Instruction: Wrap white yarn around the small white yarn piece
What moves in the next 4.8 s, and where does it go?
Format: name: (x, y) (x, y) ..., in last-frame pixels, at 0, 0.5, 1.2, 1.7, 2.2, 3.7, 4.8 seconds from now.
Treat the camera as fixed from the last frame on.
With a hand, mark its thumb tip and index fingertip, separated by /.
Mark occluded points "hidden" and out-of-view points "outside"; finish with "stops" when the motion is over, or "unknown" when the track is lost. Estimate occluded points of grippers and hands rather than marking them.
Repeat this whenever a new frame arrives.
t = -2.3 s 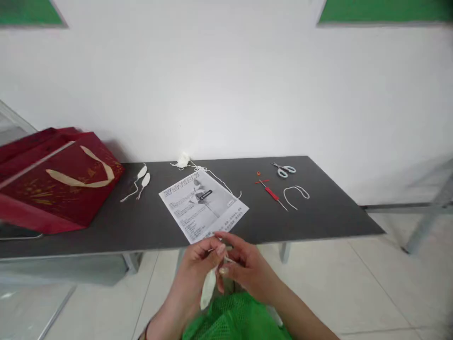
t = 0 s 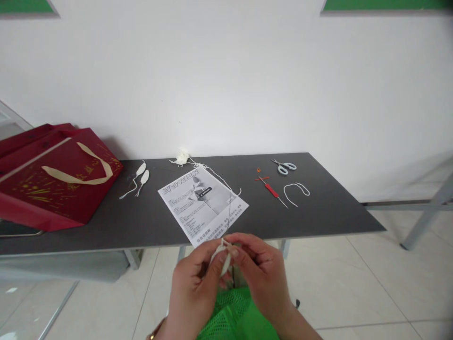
white crocheted petal with wire stem and yarn tail: (225, 262) (220, 277) (229, 267) (229, 255) (229, 272) (215, 270) (222, 298)
left hand: (230, 254)/(230, 245) (224, 252)/(222, 257) (229, 263)/(230, 260) (231, 273)/(232, 255) (226, 258)/(229, 269) (227, 247)/(222, 257) (238, 271)/(230, 287)
right hand: (230, 249)/(225, 243) (240, 264)/(233, 261) (241, 271)/(235, 256) (232, 273)/(232, 262) (239, 272)/(235, 271) (232, 264)/(225, 266) (233, 260)/(233, 259)

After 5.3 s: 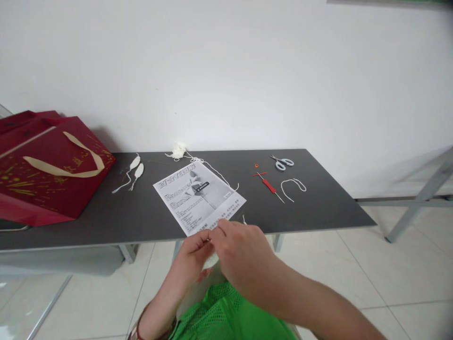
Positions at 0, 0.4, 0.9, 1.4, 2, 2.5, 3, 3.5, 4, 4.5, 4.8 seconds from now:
white crocheted petal with wire stem and yarn tail: (211, 261) (218, 265) (216, 269) (208, 272) (214, 255) (210, 269) (221, 274) (231, 276) (209, 245) (211, 249) (213, 254)
left hand: (220, 242)/(218, 248) (225, 240)/(220, 251) (223, 244)/(219, 258) (222, 257)/(217, 273) (228, 255)/(228, 260) (222, 248)/(223, 264) (231, 260)/(227, 282) (231, 268)/(228, 287) (217, 242)/(217, 255) (220, 243)/(217, 259) (222, 247)/(220, 266)
right hand: (222, 246)/(217, 247) (229, 257)/(226, 258) (230, 250)/(234, 251) (225, 265)/(224, 254) (230, 249)/(228, 246) (235, 253)/(235, 256) (231, 255)/(230, 256) (230, 253)/(230, 253) (224, 250)/(217, 251) (233, 268)/(228, 273) (233, 261)/(234, 272)

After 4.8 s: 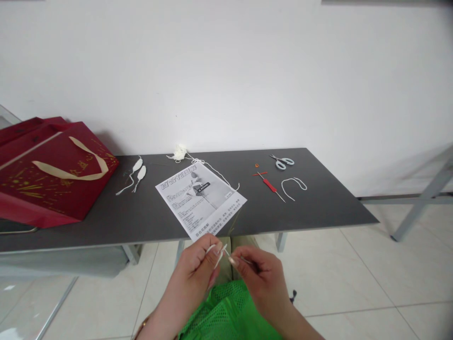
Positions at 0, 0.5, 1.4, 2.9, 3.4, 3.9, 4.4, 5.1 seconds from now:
white crocheted petal with wire stem and yarn tail: (214, 252) (222, 266) hidden (226, 261) (220, 247) (215, 231) (223, 214) (225, 184)
left hand: (223, 245)/(220, 263) (231, 256)/(227, 274) (213, 249)/(221, 251) (224, 258)/(230, 263) (213, 239)/(220, 241) (222, 228)/(220, 238) (233, 208)/(229, 216) (222, 184)/(225, 187)
right hand: (233, 258)/(234, 269) (230, 258)/(229, 257) (212, 240)/(214, 245) (226, 243)/(225, 243) (220, 236)/(217, 238) (232, 248)/(225, 249) (233, 212)/(231, 213) (228, 177)/(225, 180)

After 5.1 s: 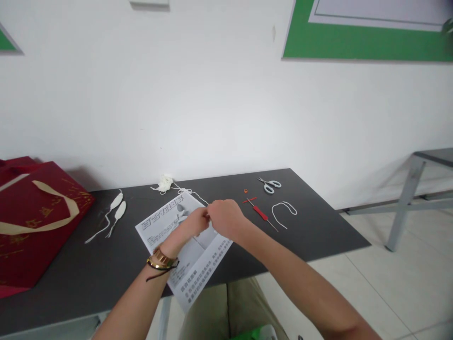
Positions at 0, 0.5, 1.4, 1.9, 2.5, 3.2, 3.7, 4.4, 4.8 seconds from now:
white crocheted petal with wire stem and yarn tail: (211, 223) (212, 204) (215, 204) (208, 198) (210, 197) (215, 209) (219, 206) (215, 200) (214, 193)
left hand: (209, 219)/(212, 222) (219, 200)/(216, 206) (213, 207)/(217, 208) (213, 199)/(212, 202) (216, 193)/(213, 198) (218, 209)/(215, 215) (217, 207)/(218, 210) (215, 202)/(215, 206) (218, 192)/(217, 199)
right hand: (214, 214)/(212, 216) (222, 210)/(217, 212) (219, 199)/(217, 201) (215, 199)/(215, 203) (219, 200)/(218, 203) (223, 205)/(222, 206) (226, 199)/(225, 202) (222, 202)/(221, 206) (222, 196)/(223, 200)

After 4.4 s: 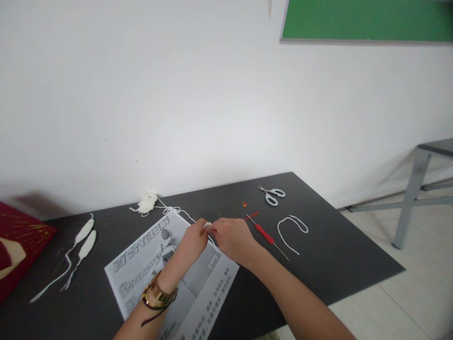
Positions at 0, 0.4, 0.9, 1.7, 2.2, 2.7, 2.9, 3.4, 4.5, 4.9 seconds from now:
white crocheted petal with wire stem and yarn tail: (207, 226) (203, 220) (203, 223) (200, 243) (201, 241) (198, 231) (201, 226) (200, 228) (193, 244) (200, 238)
left hand: (207, 227)/(207, 233) (209, 218)/(207, 227) (211, 220)/(207, 228) (215, 235)/(212, 241) (216, 234)/(212, 239) (209, 221)/(208, 229) (210, 221)/(211, 226) (212, 223)/(214, 225) (212, 234)/(206, 240) (217, 243)/(213, 244)
right hand: (214, 230)/(215, 235) (215, 223)/(216, 228) (214, 223)/(216, 227) (216, 226)/(217, 226) (222, 224)/(225, 225) (219, 223)/(220, 227) (215, 229)/(217, 233) (214, 232)/(214, 235) (222, 235)/(209, 229) (227, 242)/(225, 245)

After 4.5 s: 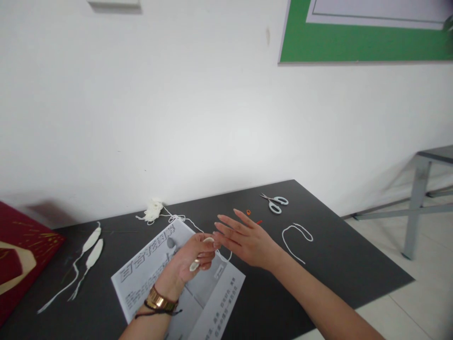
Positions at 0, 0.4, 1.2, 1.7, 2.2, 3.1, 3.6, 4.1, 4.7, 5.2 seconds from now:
white crocheted petal with wire stem and yarn tail: (202, 252) (208, 246) (202, 253) (209, 247) (217, 251) (213, 250) (217, 256) (210, 249) (221, 262) (216, 257)
left hand: (220, 243)/(214, 248) (224, 251)/(220, 253) (219, 239)/(210, 245) (226, 242)/(224, 245) (232, 251)/(230, 255) (228, 250)/(228, 255) (231, 256)/(230, 262) (224, 247)/(224, 253) (228, 260)/(232, 266) (227, 256)/(230, 270)
right hand: (229, 243)/(217, 237) (234, 250)/(233, 254) (239, 251)/(233, 242) (226, 249)/(226, 253) (246, 240)/(246, 241) (245, 230)/(246, 233) (238, 247)/(238, 251) (253, 233)/(250, 237) (230, 237)/(229, 240) (220, 238)/(218, 240)

